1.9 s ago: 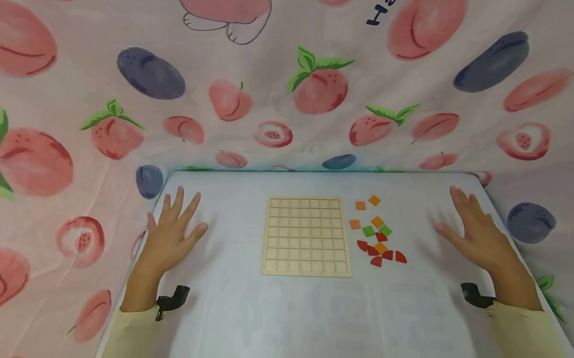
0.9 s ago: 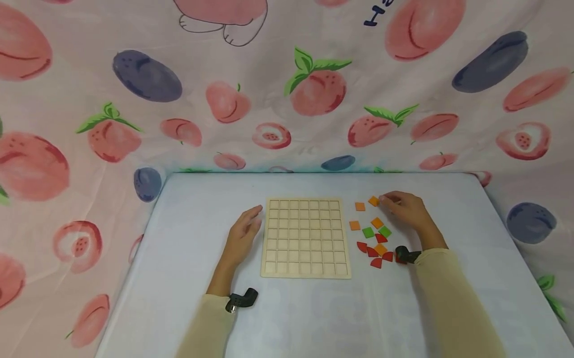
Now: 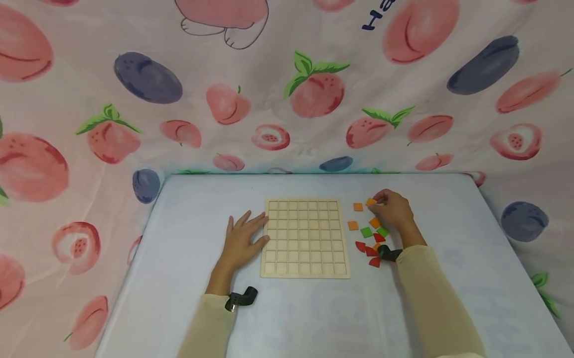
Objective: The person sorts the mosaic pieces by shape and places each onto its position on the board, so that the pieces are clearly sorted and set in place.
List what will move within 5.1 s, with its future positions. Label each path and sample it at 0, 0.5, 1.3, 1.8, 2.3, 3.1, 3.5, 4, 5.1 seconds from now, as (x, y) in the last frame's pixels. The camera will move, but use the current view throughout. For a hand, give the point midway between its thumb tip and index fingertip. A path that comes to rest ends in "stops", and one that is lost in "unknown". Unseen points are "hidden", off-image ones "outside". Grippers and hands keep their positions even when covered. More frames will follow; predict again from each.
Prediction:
bright orange square tile: (370, 202) (364, 200) (328, 208) (301, 213) (278, 218) (272, 224) stops
right hand: (374, 203) (364, 197) (329, 205) (305, 211) (283, 216) (276, 221) (276, 221) (276, 221) (340, 201)

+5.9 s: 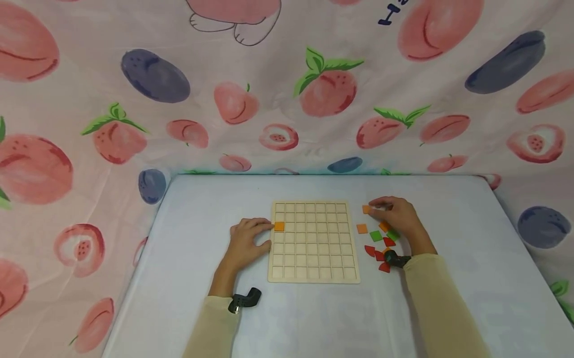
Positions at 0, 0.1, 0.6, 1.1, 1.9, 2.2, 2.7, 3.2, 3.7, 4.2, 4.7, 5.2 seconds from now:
pale orange square tile: (367, 210) (367, 210) (370, 211) (370, 210) (342, 216) (324, 221) (301, 227) (293, 224) stops
right hand: (370, 207) (369, 208) (371, 210) (373, 208) (345, 212) (327, 217) (305, 225) (296, 222) (294, 222) (294, 223) (294, 223) (298, 221)

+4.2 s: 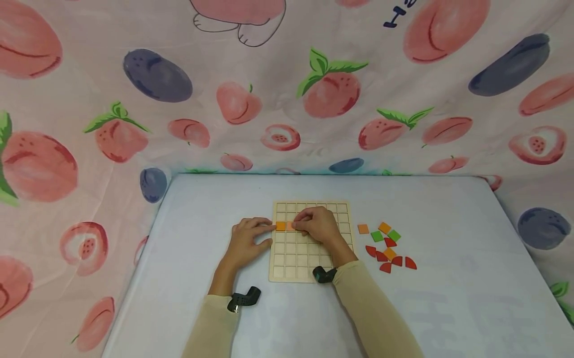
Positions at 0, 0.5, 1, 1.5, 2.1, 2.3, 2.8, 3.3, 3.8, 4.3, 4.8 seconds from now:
pale orange square tile: (363, 229) (363, 229) (363, 229) (363, 229) (363, 229) (363, 229) (364, 229) (365, 230) (358, 225) (343, 226) (327, 227)
right hand: (295, 223) (295, 223) (299, 221) (342, 211) (365, 222) (363, 226) (365, 228) (365, 227) (357, 222) (343, 222) (326, 224)

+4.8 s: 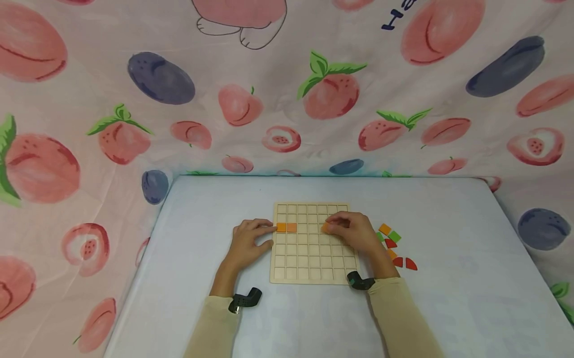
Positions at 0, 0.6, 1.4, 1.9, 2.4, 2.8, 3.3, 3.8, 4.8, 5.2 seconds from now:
pale orange square tile: (327, 228) (307, 228) stops
right hand: (327, 225) (307, 224) (303, 223) (303, 224) (304, 225) (304, 224) (319, 220) (348, 217) (384, 228) (385, 229)

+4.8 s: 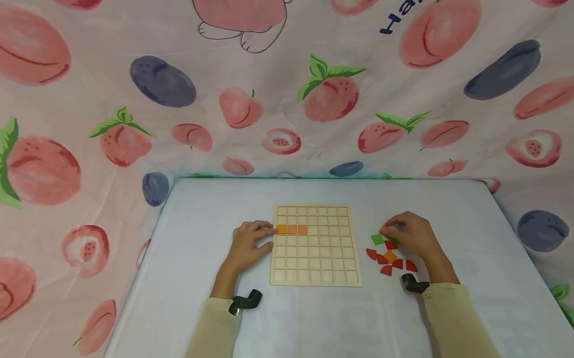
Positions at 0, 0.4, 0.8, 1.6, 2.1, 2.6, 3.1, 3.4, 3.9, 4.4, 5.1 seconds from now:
bright orange square tile: (385, 230) (384, 230) (384, 231) (370, 227) (354, 225) (339, 225) (325, 227) (316, 228) stops
right hand: (384, 229) (385, 230) (385, 231) (371, 223) (354, 221) (339, 222) (326, 223) (318, 224) stops

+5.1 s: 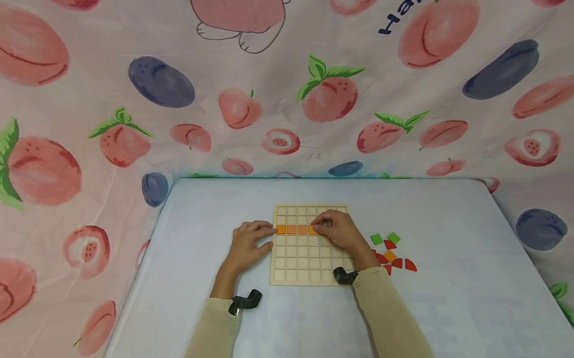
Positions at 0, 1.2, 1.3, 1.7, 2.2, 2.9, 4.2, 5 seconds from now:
green square tile: (376, 239) (376, 239) (376, 239) (376, 239) (377, 240) (375, 238) (352, 230) (331, 226)
right hand: (314, 226) (337, 226) (345, 225) (370, 229) (377, 237) (375, 234) (353, 226) (331, 223)

